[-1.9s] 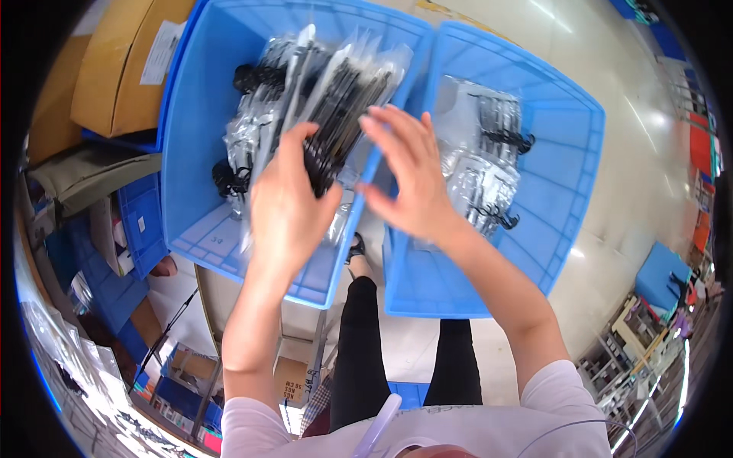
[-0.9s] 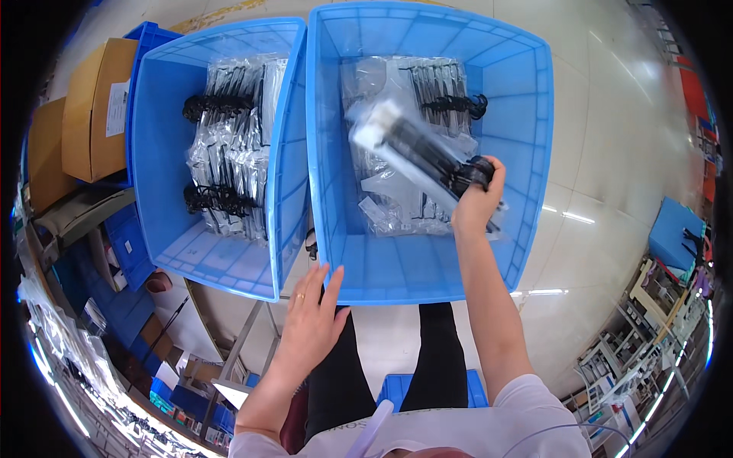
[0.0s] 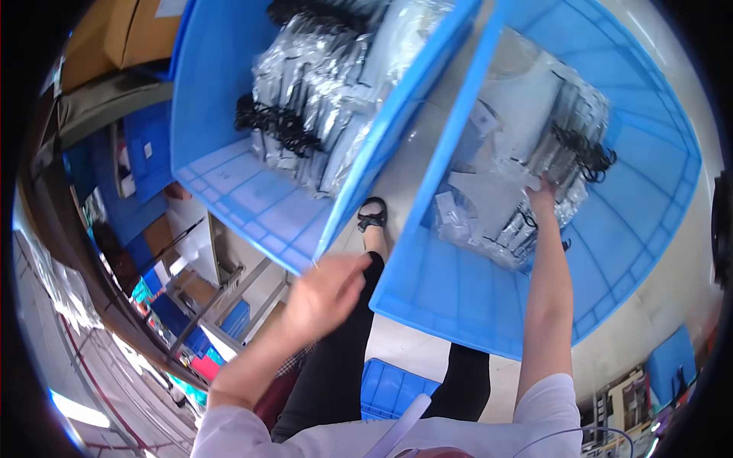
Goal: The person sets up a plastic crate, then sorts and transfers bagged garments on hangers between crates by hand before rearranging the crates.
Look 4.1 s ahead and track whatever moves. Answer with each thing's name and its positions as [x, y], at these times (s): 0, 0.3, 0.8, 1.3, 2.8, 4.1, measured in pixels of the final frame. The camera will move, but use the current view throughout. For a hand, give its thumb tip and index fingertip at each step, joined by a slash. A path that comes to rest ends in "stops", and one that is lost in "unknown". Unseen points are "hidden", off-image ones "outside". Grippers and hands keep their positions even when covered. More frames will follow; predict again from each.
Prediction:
bundle of bagged white garments on black hangers: [326, 137] [326, 137] [319, 143] [327, 141] [268, 165] [554, 286]
left hand: [353, 276]/[360, 256] [280, 137]/[248, 115] [308, 153]/[283, 123] [311, 153]/[295, 138] [254, 190]/[250, 163] [515, 360]/[564, 352]
right hand: [523, 186]/[544, 169] [510, 197]/[529, 174] [470, 255]/[484, 234] [470, 271]/[481, 253] [459, 304]/[466, 288] [541, 306]/[562, 301]

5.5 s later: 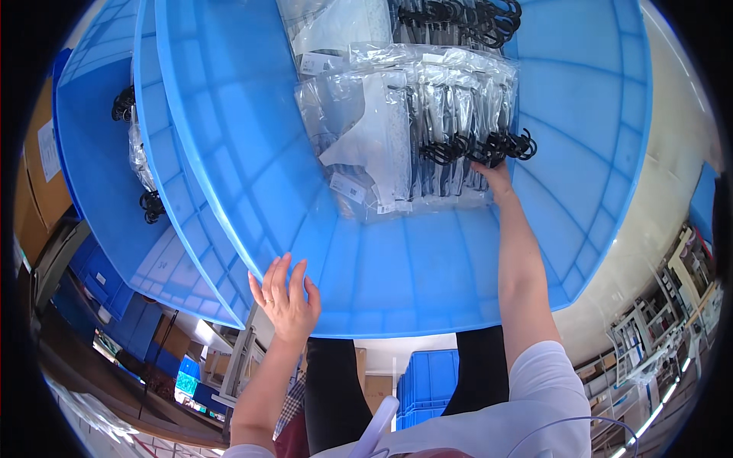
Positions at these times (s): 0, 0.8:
bundle of bagged white garments on black hangers: [412, 137] [427, 130]
right hand: [470, 166]/[486, 149] [517, 60]/[524, 51]

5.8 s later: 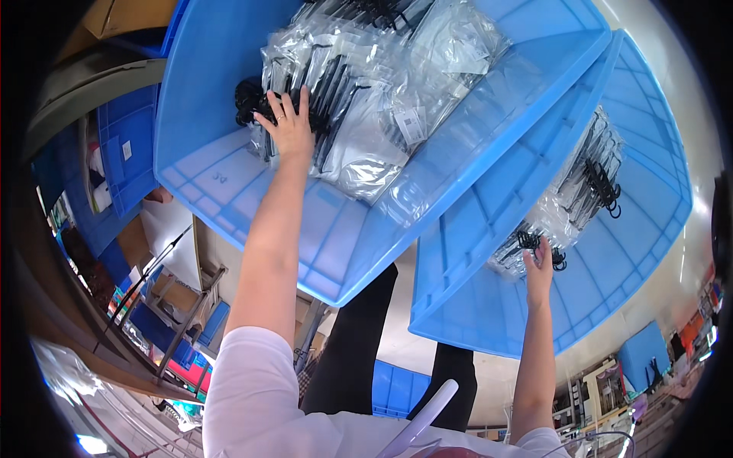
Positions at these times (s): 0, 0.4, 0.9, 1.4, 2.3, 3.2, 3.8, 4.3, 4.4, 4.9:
bundle of bagged white garments on black hangers: [332, 120] [337, 117] [336, 157] outside [555, 272] [541, 244] stops
bundle of bagged white garments on black hangers: [429, 46] [429, 46] [429, 46] [429, 46] [429, 46] [429, 46] [429, 46] [415, 24] [411, 19] [408, 19]
left hand: [308, 132]/[304, 86] [300, 118]/[291, 97] [293, 216]/[293, 177] outside [481, 406]/[503, 395] [327, 285]/[322, 263] [381, 71]/[377, 56] [395, 39]/[395, 25] [390, 30]/[392, 20] [383, 1]/outside
right hand: [525, 253]/[542, 237] [524, 256]/[535, 241] [505, 291]/[524, 262] [537, 425]/[556, 413] [543, 296]/[563, 296] [482, 308]/[511, 286] [511, 58]/[519, 66] [529, 73]/[525, 73] stops

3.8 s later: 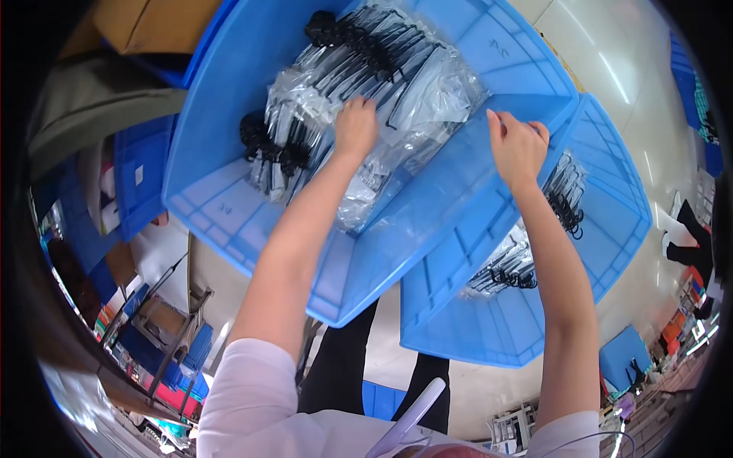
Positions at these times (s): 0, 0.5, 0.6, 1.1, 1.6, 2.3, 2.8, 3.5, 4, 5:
bundle of bagged white garments on black hangers: [401, 74] [407, 71] [404, 66] [401, 67] [392, 69] [408, 75] [417, 112] [540, 438] [578, 333] [504, 250]
left hand: [374, 116]/[371, 101] [387, 83]/[387, 70] [383, 74]/[385, 64] [379, 44]/[382, 27] [351, 47]/[352, 32] [367, 56]/[370, 39] [371, 150]/[382, 107] outside [508, 375]/[523, 347] [481, 294]/[498, 274]
right hand: [492, 117]/[498, 122] [506, 130]/[503, 129] [506, 132]/[503, 131] [506, 132]/[502, 129] [505, 132]/[503, 128] [506, 134]/[504, 128] [503, 129]/[501, 122] [489, 431]/[526, 420] [536, 364]/[558, 356] [493, 292]/[511, 278]

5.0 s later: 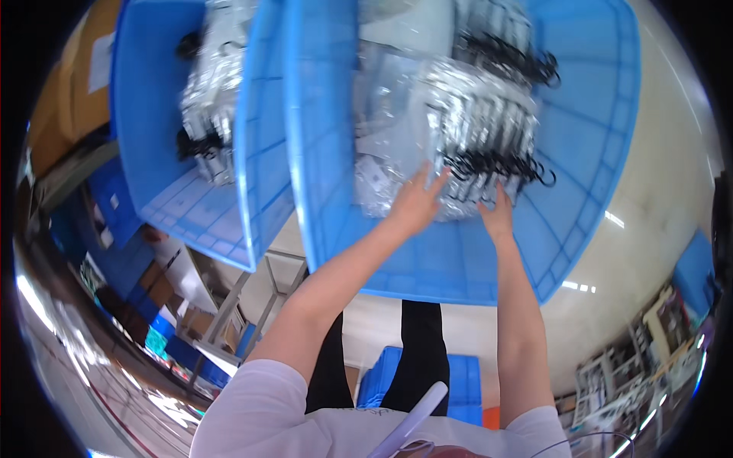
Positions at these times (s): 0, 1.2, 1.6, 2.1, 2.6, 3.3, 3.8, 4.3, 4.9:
bundle of bagged white garments on black hangers: [223, 46] [255, 45] [235, 49] [194, 63] [230, 52] [259, 42] [166, 71] [44, 302] [561, 143]
left hand: [435, 204]/[444, 169] [237, 49]/[238, 46] [197, 50]/[195, 42] [215, 53]/[204, 50] [238, 54]/[233, 49] [224, 38]/[221, 36] [174, 109]/[153, 84] [141, 379]/[118, 412] [445, 333]/[465, 267]
right hand: [476, 203]/[497, 179] [259, 29]/[265, 29] [267, 29]/[269, 29] [266, 28]/[269, 28] [272, 22]/[276, 23] [269, 31]/[269, 32] [260, 16]/[258, 13] [148, 297]/[56, 239] [538, 255]/[565, 236]

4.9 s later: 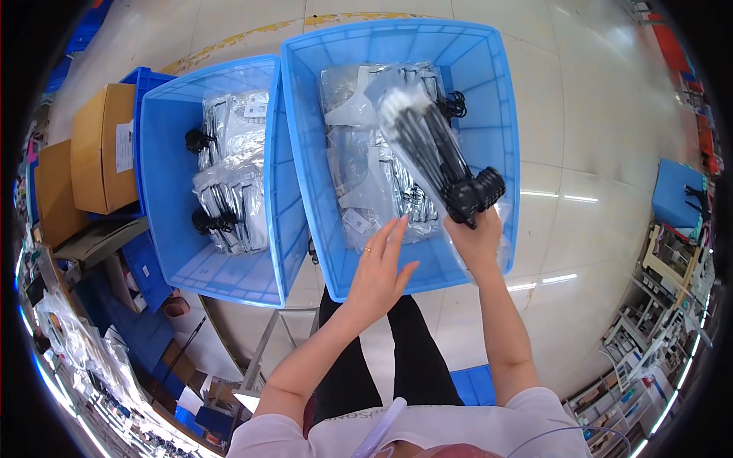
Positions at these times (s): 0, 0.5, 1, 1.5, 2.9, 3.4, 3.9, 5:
bundle of bagged white garments on black hangers: [433, 155] [393, 106] [375, 121] [388, 113] stops
bundle of bagged white garments on black hangers: [235, 206] [235, 206] [235, 206] [235, 206] [189, 241] [285, 253] [403, 205] [401, 186]
left hand: [415, 265]/[405, 219] [422, 149]/[408, 121] [390, 187]/[384, 165] [233, 235]/[216, 227] [212, 277]/[203, 261] [333, 335]/[351, 342] [432, 266]/[457, 256] [413, 221]/[390, 192]
right hand: [454, 214]/[464, 198] [439, 127]/[478, 127] [433, 169]/[428, 144] [298, 170]/[286, 145] [240, 272]/[200, 231] [361, 315]/[348, 253] [422, 268]/[435, 231] [448, 209]/[457, 206]

